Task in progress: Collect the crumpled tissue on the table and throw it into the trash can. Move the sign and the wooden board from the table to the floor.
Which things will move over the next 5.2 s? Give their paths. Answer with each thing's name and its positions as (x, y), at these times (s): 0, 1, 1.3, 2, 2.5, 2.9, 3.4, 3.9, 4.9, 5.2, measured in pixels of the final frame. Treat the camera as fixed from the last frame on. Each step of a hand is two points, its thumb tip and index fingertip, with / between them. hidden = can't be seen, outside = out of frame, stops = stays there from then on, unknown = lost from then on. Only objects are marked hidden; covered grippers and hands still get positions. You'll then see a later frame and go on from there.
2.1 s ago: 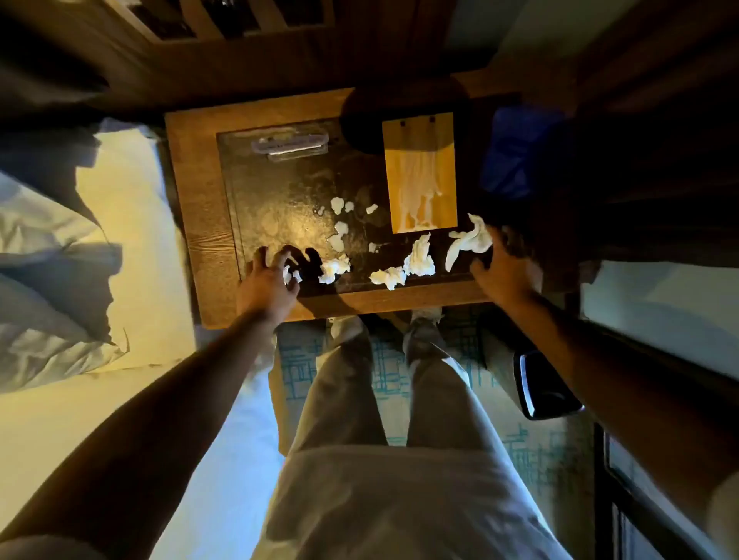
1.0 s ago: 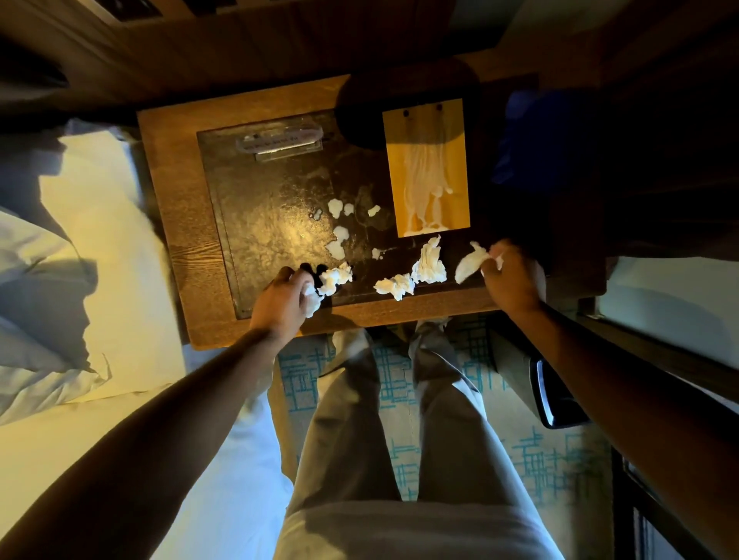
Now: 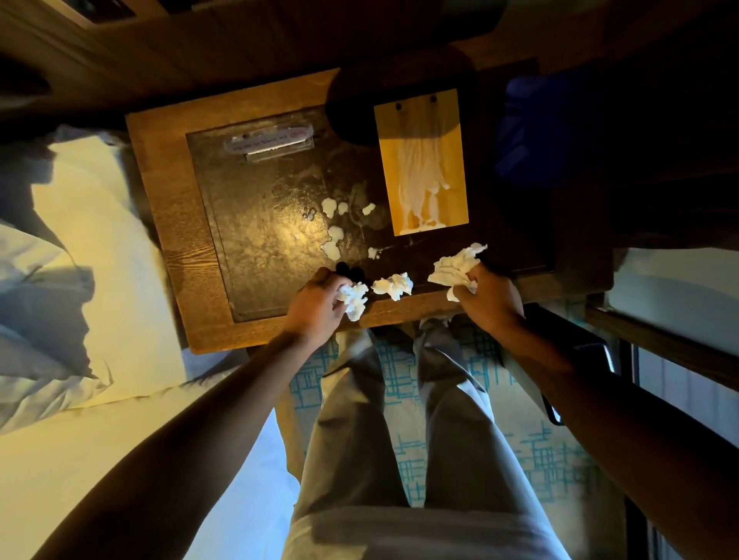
crumpled white tissue: (352, 301) (418, 284) (442, 280) (561, 343) (611, 385) (600, 371) (575, 373) hidden hidden hidden
long crumpled white tissue: (456, 270) (496, 296) (518, 304) (582, 424) (604, 441) (585, 396) (567, 378) hidden hidden hidden
left hand: (345, 303)/(347, 283) (403, 291)/(415, 254) (423, 287)/(444, 266) (553, 336)/(573, 326) (606, 375)/(618, 374) (585, 362)/(599, 366) (565, 360)/(577, 369) (564, 364)/(610, 356) (394, 200)/(388, 168) (304, 178)/(290, 131)
right hand: (455, 287)/(463, 277) (505, 300)/(502, 281) (531, 310)/(533, 294) (579, 431)/(586, 431) (603, 458)/(610, 451) (586, 409)/(589, 407) (564, 386)/(565, 390) (571, 398)/(614, 402) (543, 228)/(580, 183) (474, 198)/(502, 156)

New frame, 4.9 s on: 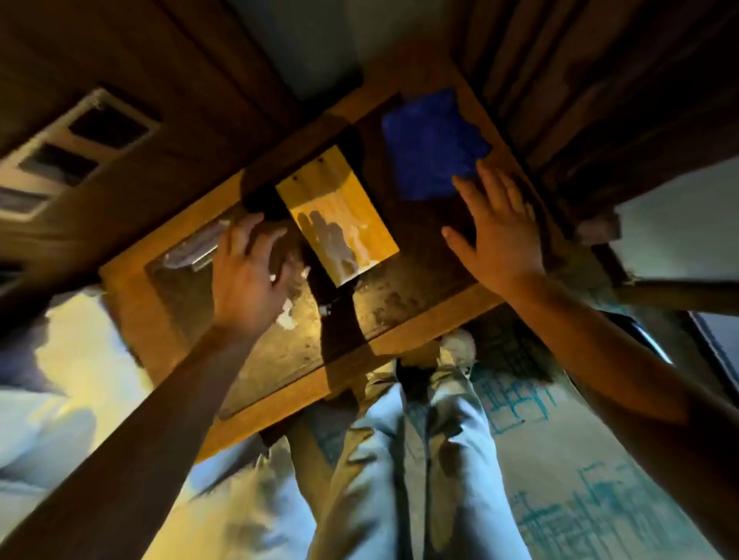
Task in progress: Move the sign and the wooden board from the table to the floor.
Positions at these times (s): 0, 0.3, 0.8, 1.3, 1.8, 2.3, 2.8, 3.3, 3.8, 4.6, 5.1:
clear acrylic no-smoking sign: (194, 247) (194, 247) (202, 242) (204, 242) (204, 222) (302, 158) (505, 214) (655, 367) (654, 472) (546, 430) (534, 410)
yellow wooden clipboard: (337, 216) (337, 216) (337, 216) (332, 218) (337, 210) (419, 224) (585, 372) (684, 529) outside (545, 496) (528, 458)
left hand: (289, 256)/(279, 231) (221, 266)/(198, 233) (178, 260)/(165, 242) (174, 246)/(169, 240) (177, 223)/(174, 226) (275, 159)/(270, 152) (485, 207)/(467, 206) (657, 358)/(642, 343) (671, 469)/(656, 456) (559, 432)/(554, 421) (537, 409)/(533, 402)
right hand: (447, 228)/(461, 175) (378, 226)/(393, 180) (360, 198)/(371, 193) (356, 194)/(363, 200) (373, 186)/(370, 198) (481, 222)/(478, 234) (633, 396)/(626, 405) outside outside (544, 521)/(542, 524) (526, 477)/(525, 484)

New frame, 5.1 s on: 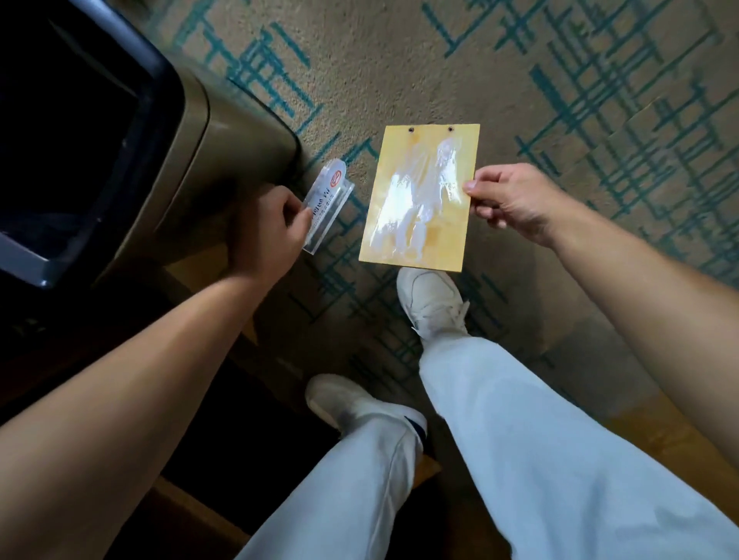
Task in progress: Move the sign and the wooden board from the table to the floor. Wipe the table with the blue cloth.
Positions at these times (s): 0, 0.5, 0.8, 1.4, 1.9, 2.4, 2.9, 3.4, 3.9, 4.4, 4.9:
clear acrylic no-smoking sign: (324, 204) (331, 189) (331, 203) (325, 205) (321, 211) stops
yellow wooden clipboard: (421, 196) (415, 168) (413, 172) (408, 174) (394, 199) stops
left hand: (308, 211)/(301, 218) (315, 202)/(305, 207) (313, 217)/(306, 218) (306, 227)/(300, 213) (236, 260)/(227, 262) outside outside outside outside outside outside
right hand: (464, 188)/(474, 196) (446, 159)/(449, 167) (447, 164)/(446, 169) (441, 167)/(449, 157) (460, 109)/(476, 63) unknown

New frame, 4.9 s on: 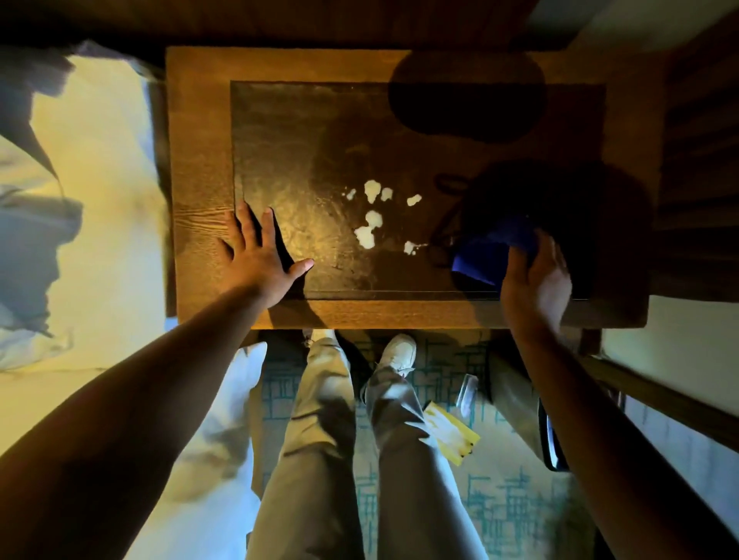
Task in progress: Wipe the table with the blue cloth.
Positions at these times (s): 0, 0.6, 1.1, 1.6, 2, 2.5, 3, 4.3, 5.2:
blue cloth: (494, 252) (448, 273) (436, 173) (450, 259) (391, 169) (506, 212) (414, 273) (479, 247) (371, 299)
left hand: (311, 258)/(263, 209) (304, 286)/(268, 224) (303, 290)/(269, 223) (303, 289)/(269, 224) (303, 290)/(269, 222) (306, 290)/(270, 224) (305, 289)/(268, 223) (304, 288)/(269, 222) (298, 289)/(269, 222)
right hand: (524, 245)/(528, 231) (421, 310)/(437, 274) (411, 196)/(418, 161) (429, 291)/(434, 259) (375, 202)/(370, 174) (479, 230)/(494, 200) (409, 313)/(402, 279) (439, 264)/(464, 237) (376, 329)/(364, 307)

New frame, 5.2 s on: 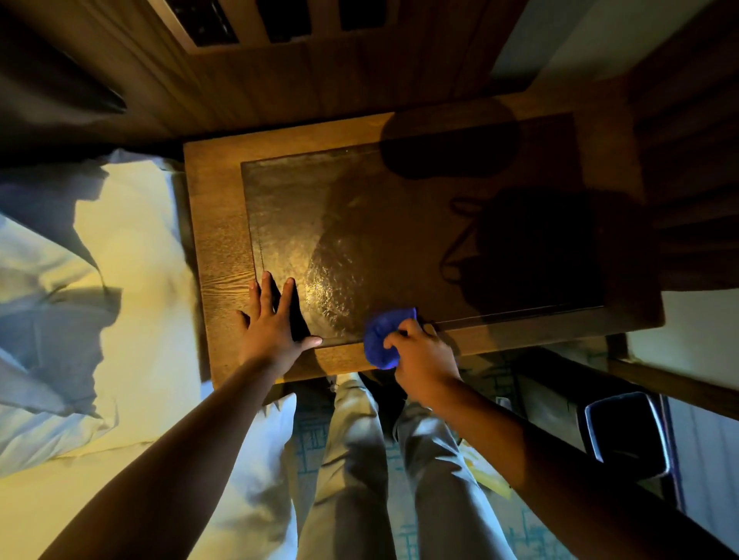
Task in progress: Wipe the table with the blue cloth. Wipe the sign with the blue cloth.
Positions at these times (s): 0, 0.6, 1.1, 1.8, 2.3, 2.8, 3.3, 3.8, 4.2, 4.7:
clear acrylic no-smoking sign: (503, 403) (503, 403) (503, 403) (503, 403) (503, 403) (503, 403) (503, 403) (503, 403) (503, 403) (498, 422)
blue cloth: (390, 336) (441, 291) (592, 289) outside hidden outside outside outside outside (534, 522)
left hand: (321, 336)/(287, 279) (428, 267)/(425, 271) (594, 258)/(581, 260) outside unknown
right hand: (400, 364)/(385, 344) (450, 299)/(461, 274) (599, 293)/(589, 276) outside unknown

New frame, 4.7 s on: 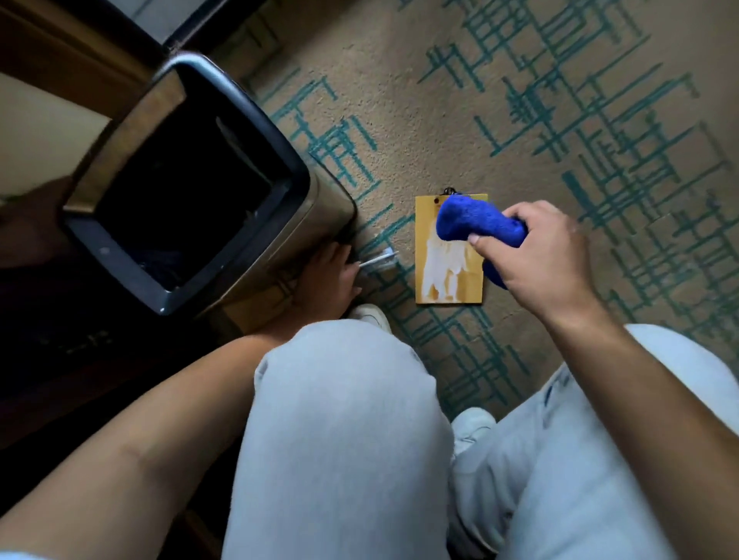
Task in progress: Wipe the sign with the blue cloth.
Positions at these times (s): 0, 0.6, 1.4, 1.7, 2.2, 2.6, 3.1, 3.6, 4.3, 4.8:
clear acrylic no-smoking sign: (374, 261) (391, 271) (572, 132) (654, 158) (640, 104) (674, 64) (677, 63) (636, 25) (653, 86) (636, 134)
blue cloth: (479, 229) (512, 225) (616, 219) (661, 240) outside outside outside (702, 284) outside outside
left hand: (351, 299)/(348, 276) (382, 266)/(373, 275) (551, 209)/(528, 214) (671, 310)/(618, 253) unknown
right hand: (472, 234)/(489, 228) (504, 216)/(520, 216) outside/(606, 74) outside/(649, 83) outside outside unknown

